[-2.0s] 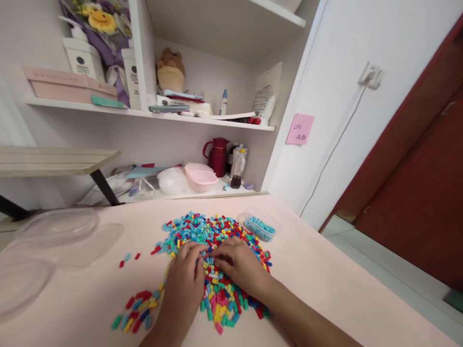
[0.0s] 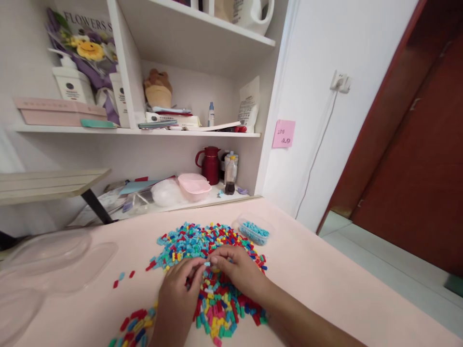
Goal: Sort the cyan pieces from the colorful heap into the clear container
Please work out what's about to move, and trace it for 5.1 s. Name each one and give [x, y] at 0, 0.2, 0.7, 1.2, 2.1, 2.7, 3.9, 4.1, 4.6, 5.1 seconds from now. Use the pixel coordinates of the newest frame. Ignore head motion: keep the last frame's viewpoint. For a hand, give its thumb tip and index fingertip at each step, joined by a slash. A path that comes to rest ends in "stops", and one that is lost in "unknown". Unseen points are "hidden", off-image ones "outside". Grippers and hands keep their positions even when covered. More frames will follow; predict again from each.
left hand: [203, 266]/[204, 264] [201, 264]/[201, 263] [203, 266]/[205, 266] [191, 259]/[189, 255] [184, 257]/[186, 256] [186, 256]/[188, 256] [206, 270]/[210, 268] stops
right hand: [211, 259]/[209, 271] [211, 264]/[206, 261] [211, 267]/[209, 266] [261, 214]/[260, 206] [217, 290]/[204, 286] [216, 289]/[207, 294] [212, 264]/[215, 272] [212, 262]/[216, 275] [210, 269]/[209, 270] [209, 269]/[210, 270]

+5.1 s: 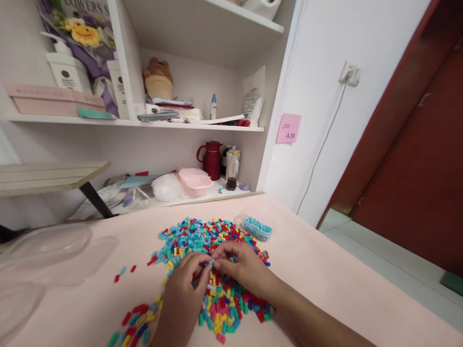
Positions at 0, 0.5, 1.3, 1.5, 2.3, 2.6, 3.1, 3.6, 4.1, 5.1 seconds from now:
right hand: [212, 264]/[213, 266] [216, 264]/[213, 266] [215, 265]/[213, 267] [215, 266]/[215, 267] [212, 265]/[212, 267] [213, 266]/[214, 268] [214, 265]/[212, 268] [213, 266]/[213, 267] [212, 267]/[211, 265] [204, 281]/[210, 269]

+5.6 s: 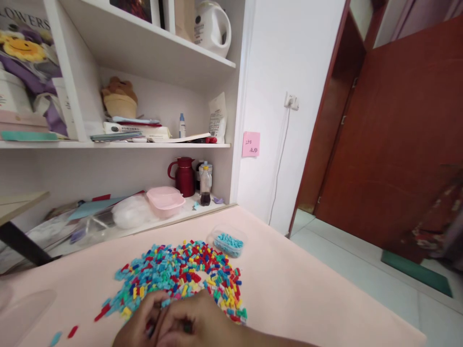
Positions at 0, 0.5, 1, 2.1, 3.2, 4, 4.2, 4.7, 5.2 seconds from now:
small cyan piece: [166, 301] [160, 301] [166, 303] [217, 231] hidden hidden hidden hidden hidden
right hand: outside [183, 276]/[186, 287] [170, 298]/[175, 294] [217, 235]/[218, 235] outside outside [166, 335]/[163, 341] [174, 296]/[176, 299] [171, 301]/[173, 303]

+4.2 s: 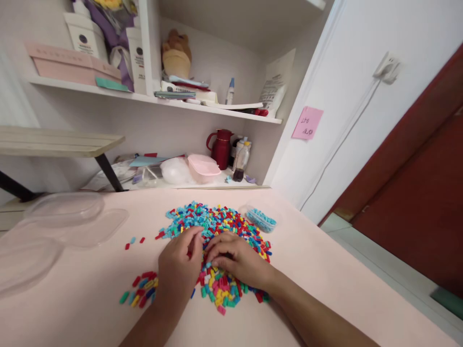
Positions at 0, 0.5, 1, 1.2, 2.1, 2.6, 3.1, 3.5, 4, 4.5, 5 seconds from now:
small cyan piece: hidden [218, 239] [217, 240] [217, 240] [218, 243] [219, 245] [216, 240] [230, 221] hidden hidden hidden
left hand: [197, 236]/[201, 231] [212, 242]/[218, 234] [213, 241]/[217, 238] [214, 241]/[218, 238] [215, 244]/[220, 240] [216, 246]/[220, 242] [213, 242]/[216, 238] [210, 241]/[214, 232] [206, 240]/[212, 234] [205, 240]/[212, 236] [207, 241]/[214, 238]
right hand: [210, 263]/[207, 267] [221, 239]/[218, 243] [220, 241]/[217, 244] [219, 243]/[218, 245] [219, 245]/[219, 247] [223, 250]/[220, 249] [218, 246]/[216, 245] [233, 223]/[233, 225] [270, 204]/[269, 196] [231, 241]/[226, 240] [229, 251]/[223, 240]

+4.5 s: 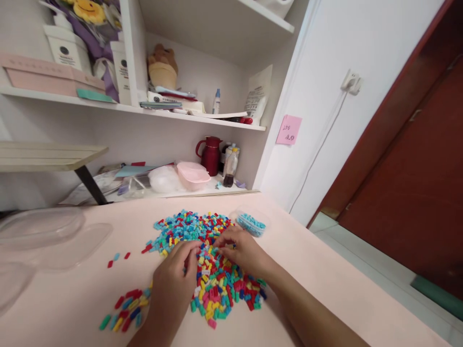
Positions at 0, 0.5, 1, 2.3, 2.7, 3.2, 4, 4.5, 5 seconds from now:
small cyan piece: hidden hidden hidden [208, 249] [210, 248] [207, 247] [206, 248] [215, 233] hidden
left hand: [194, 250]/[201, 246] [196, 251]/[203, 248] [197, 252]/[204, 248] [201, 252]/[205, 238] [205, 254]/[210, 244] [204, 254]/[205, 248] [198, 252]/[205, 251] [200, 253]/[203, 248] [196, 252]/[198, 245]
right hand: [221, 250]/[216, 248] [220, 260]/[214, 249] [222, 251]/[213, 248] [211, 250]/[211, 251] [212, 247]/[213, 250] [211, 247]/[209, 244] [209, 251]/[202, 247] [220, 232]/[217, 234] [253, 209]/[249, 202]

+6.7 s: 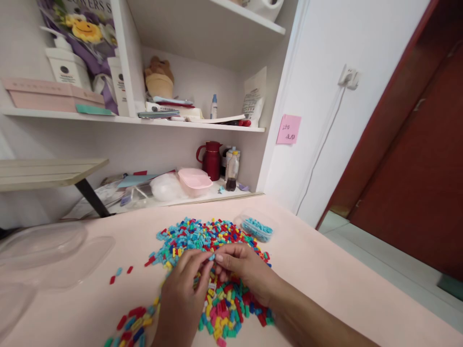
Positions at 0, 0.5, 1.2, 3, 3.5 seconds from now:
left hand: [209, 264]/[211, 255] [208, 263]/[211, 256] [208, 264]/[212, 256] [198, 263]/[203, 253] [201, 264]/[204, 254]
right hand: [215, 256]/[213, 268] [214, 258]/[215, 264] [214, 255]/[216, 267] [255, 216]/[257, 231] [253, 221]/[252, 219]

